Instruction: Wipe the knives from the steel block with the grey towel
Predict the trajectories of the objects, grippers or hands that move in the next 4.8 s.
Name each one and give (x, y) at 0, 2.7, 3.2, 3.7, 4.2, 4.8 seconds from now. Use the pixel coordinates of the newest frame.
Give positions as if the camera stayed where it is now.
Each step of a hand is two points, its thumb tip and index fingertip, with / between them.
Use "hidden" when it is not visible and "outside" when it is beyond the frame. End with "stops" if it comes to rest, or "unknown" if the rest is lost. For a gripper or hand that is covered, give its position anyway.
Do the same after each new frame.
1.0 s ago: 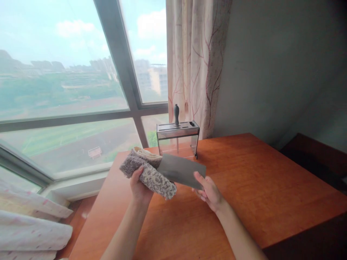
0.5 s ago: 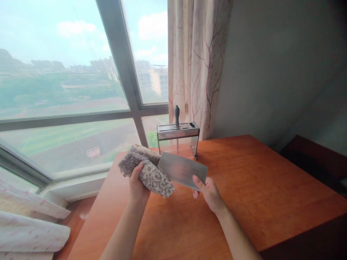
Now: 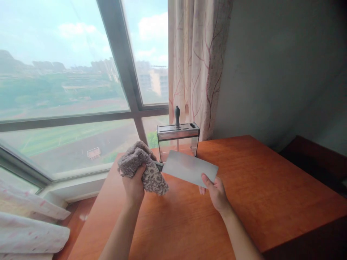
grey patterned towel: (142, 167) hidden hidden (149, 172) (147, 175) (147, 176)
steel cleaver: (184, 168) (182, 173) (181, 177) (183, 174) (179, 189) (178, 176)
right hand: (203, 176)/(204, 193) (205, 173)/(200, 178) (202, 180)/(202, 187) (197, 180)/(197, 190) (187, 200)/(188, 208) (196, 179)/(199, 189)

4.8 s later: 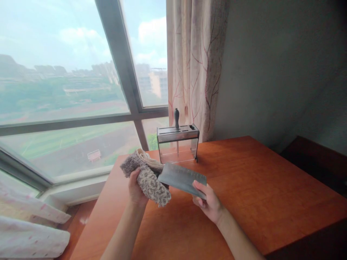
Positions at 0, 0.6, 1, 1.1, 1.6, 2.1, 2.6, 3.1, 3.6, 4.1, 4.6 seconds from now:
grey patterned towel: (146, 178) (155, 180) (168, 178) (168, 177) (151, 168) (158, 179) (165, 182) (145, 173) (160, 177) (161, 181) (161, 182)
steel cleaver: (178, 178) (199, 176) (201, 174) (201, 172) (205, 169) (188, 174) (184, 177) (189, 184) (190, 180) stops
left hand: (142, 168)/(145, 166) (159, 179)/(157, 166) (177, 191)/(183, 174) (177, 189)/(182, 171) (157, 168)/(148, 160) (150, 166)/(155, 162) (163, 170)/(164, 167) (140, 165)/(142, 161) (155, 168)/(158, 165) (157, 169)/(158, 167) (160, 171)/(159, 169)
right hand: (195, 181)/(198, 191) (220, 176)/(220, 182) (217, 173)/(220, 181) (217, 172)/(220, 180) (225, 175)/(227, 183) (205, 185)/(205, 194) (196, 188)/(198, 208) (203, 194)/(206, 211) (201, 190)/(203, 204) (200, 192)/(204, 207) (203, 192)/(207, 208)

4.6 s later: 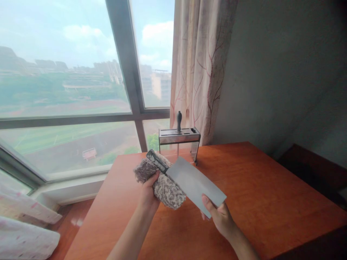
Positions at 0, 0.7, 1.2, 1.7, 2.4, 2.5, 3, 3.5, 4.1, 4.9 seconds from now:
grey patterned towel: (161, 184) (143, 171) (147, 168) (160, 176) (165, 177) (162, 178) (161, 177) (164, 178) (133, 167) (153, 181)
steel cleaver: (190, 183) (188, 186) (194, 186) (197, 183) (192, 192) (189, 193) (191, 191) (193, 189) (195, 184) (187, 187)
left hand: (160, 173)/(159, 170) (147, 167)/(144, 163) (157, 176)/(146, 166) (164, 184)/(157, 179) (171, 183)/(168, 169) (169, 181)/(163, 169) (167, 181)/(163, 172) (169, 184)/(165, 174) (135, 165)/(132, 160) (153, 172)/(154, 167)
right hand: (204, 196)/(207, 212) (202, 200)/(206, 216) (206, 204)/(209, 216) (208, 204)/(211, 215) (200, 208)/(205, 221) (198, 212)/(201, 223) (202, 208)/(203, 219) (200, 205)/(203, 217) (210, 196)/(212, 209) (204, 196)/(204, 205)

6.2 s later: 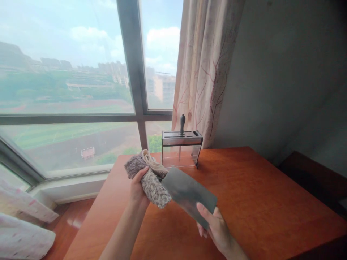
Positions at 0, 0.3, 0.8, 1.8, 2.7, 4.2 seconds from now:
grey patterned towel: (149, 180) (149, 179) (150, 179) (174, 192) (166, 189) (169, 190)
steel cleaver: (184, 193) (187, 192) (186, 188) (188, 180) (179, 184) (178, 178)
left hand: (150, 169)/(151, 164) (147, 169)/(150, 164) (146, 170)/(152, 162) (168, 175)/(175, 174) (162, 174)/(168, 173) (166, 176)/(170, 175)
right hand: (199, 203)/(200, 222) (200, 205)/(204, 227) (204, 196)/(207, 209) (196, 192)/(191, 194) (186, 207)/(184, 223) (187, 204)/(186, 220)

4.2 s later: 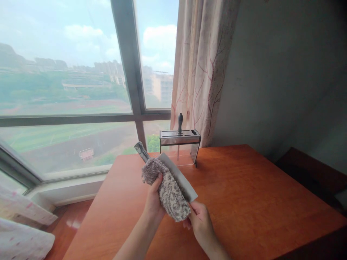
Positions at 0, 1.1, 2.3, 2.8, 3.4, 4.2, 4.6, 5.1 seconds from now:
grey patterned towel: (168, 189) (170, 192) (179, 191) (181, 193) (180, 193) (177, 192) (172, 190) (167, 189)
steel cleaver: (176, 177) (171, 169) (188, 162) (193, 153) (188, 161) (186, 149) (176, 115) (172, 113)
left hand: (164, 175)/(169, 174) (170, 178)/(169, 174) (184, 188)/(182, 178) (188, 191)/(186, 179) (187, 191)/(184, 178) (184, 189)/(181, 177) (178, 182)/(174, 172) (172, 178)/(168, 171)
right hand: (185, 203)/(185, 219) (184, 201)/(180, 216) (180, 126)/(183, 124) (187, 114)/(190, 112) (177, 129)/(180, 126) (176, 107)/(179, 105) (165, 68)/(171, 65) (155, 74)/(159, 69)

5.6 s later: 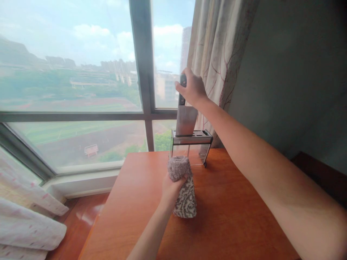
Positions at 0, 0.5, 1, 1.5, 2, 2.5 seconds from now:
steel cleaver: (186, 118) (182, 135) (180, 143) stops
left hand: (187, 175)/(183, 169) (190, 177)/(185, 170) (190, 177)/(185, 169) (190, 178)/(185, 170) (187, 175)/(183, 169) (169, 169)/(184, 165)
right hand: (177, 83)/(179, 78) (175, 114)/(179, 110) (174, 122)/(178, 117) (174, 124)/(179, 112) (195, 135)/(192, 129) (199, 170)/(185, 175)

